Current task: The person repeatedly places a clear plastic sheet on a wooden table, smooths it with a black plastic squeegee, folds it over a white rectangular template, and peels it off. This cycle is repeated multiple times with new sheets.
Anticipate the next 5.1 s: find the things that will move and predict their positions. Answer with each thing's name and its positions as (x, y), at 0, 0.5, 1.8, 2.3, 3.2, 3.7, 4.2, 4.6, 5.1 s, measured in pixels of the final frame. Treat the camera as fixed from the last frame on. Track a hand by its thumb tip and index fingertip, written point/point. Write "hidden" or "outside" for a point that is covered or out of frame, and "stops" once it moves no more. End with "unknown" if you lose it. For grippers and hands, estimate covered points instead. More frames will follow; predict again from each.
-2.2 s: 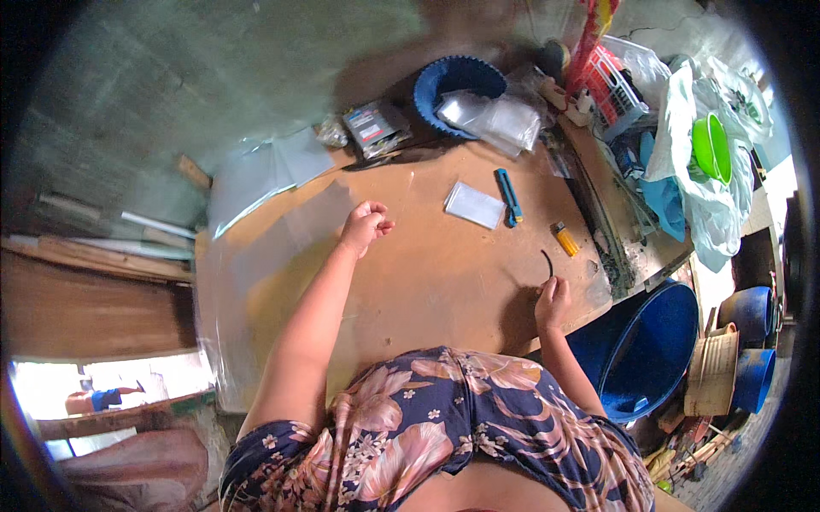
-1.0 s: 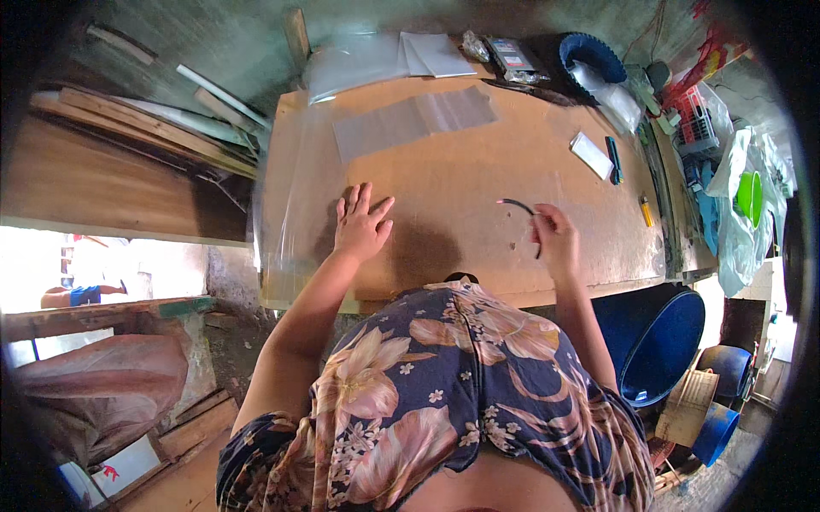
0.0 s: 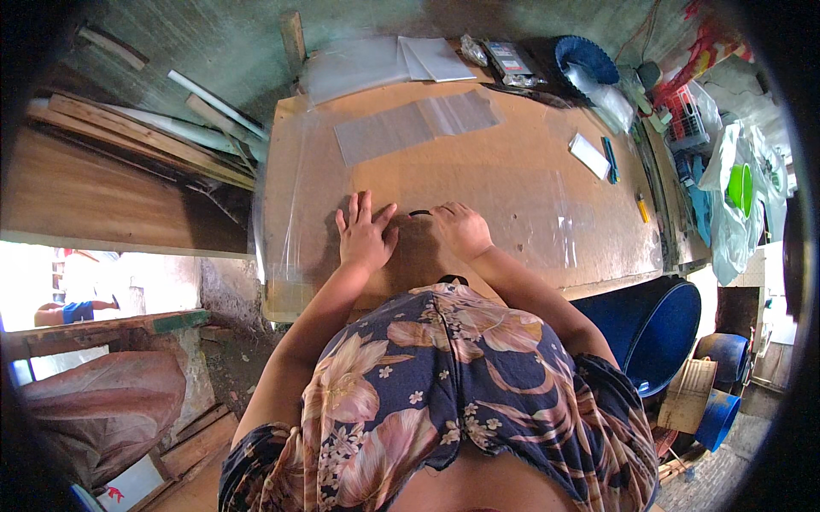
curved black stick: (429, 212) (431, 209) (656, 253) stops
large clear plastic sheet: (442, 228) (442, 228) (546, 217) (366, 218) (296, 192) (308, 189) stops
narrow folded translucent plastic strip: (418, 122) (418, 122) (418, 122) (418, 122) (421, 128) (440, 174) (472, 201) (436, 131) (460, 100)
large clear plastic sheet: hidden hidden hidden hidden hidden hidden (525, 159) (629, 162) (604, 176)
left hand: (393, 231)/(392, 207) (392, 231)/(391, 208) (484, 224)/(483, 219) (336, 235)/(335, 230) (340, 218)/(312, 199) (414, 176)/(401, 162) (461, 160)/(474, 175) (371, 96)/(372, 100) (552, 174)/(530, 139)
right hand: (438, 223)/(435, 213) (444, 220)/(441, 206) (603, 216)/(620, 198) (417, 182)/(413, 178) (387, 168)/(386, 158) (412, 173)/(411, 163) (513, 171)/(518, 176) (645, 180)/(643, 187) (627, 180)/(625, 185)

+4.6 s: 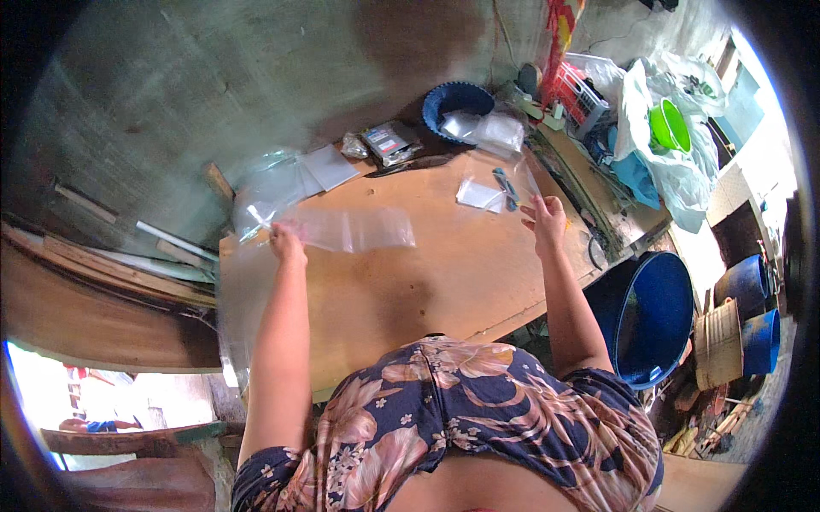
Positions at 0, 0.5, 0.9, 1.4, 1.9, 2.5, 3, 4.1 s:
narrow folded translucent plastic strip: (343, 230) (349, 199) stops
large clear plastic sheet: (510, 186) (468, 219) (449, 236) (430, 242) (414, 271) (394, 266) (393, 268) (410, 266)
left hand: (276, 223)/(283, 223) (428, 238)/(407, 212) (435, 253)/(437, 249) (381, 255)/(371, 249) (356, 258)/(350, 243) (373, 320)/(359, 283) (367, 322)/(348, 282) (447, 267)/(445, 247)
right hand: (533, 194)/(536, 201) (494, 211)/(494, 216) (489, 208)/(485, 213) (495, 249)/(495, 253) (488, 264)/(500, 246) (431, 231)/(432, 210) (439, 207)/(437, 202) (478, 263)/(476, 246)

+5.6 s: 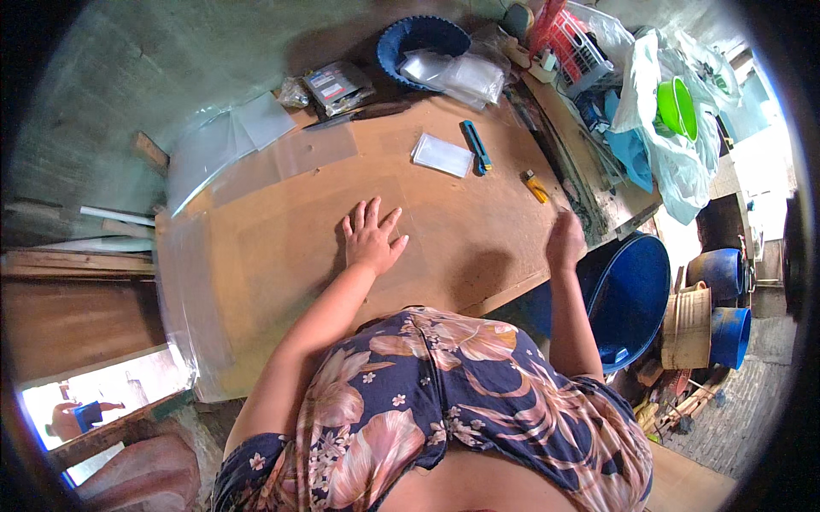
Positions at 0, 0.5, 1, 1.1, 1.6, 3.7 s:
curved black stick: (556, 205) (432, 222) (430, 221) (431, 221) (527, 211) (535, 203)
right hand: (556, 221)/(557, 219) (444, 228)/(448, 227) (441, 228)/(447, 227) (442, 228)/(448, 227) (532, 226)/(527, 228) (542, 219)/(542, 222)

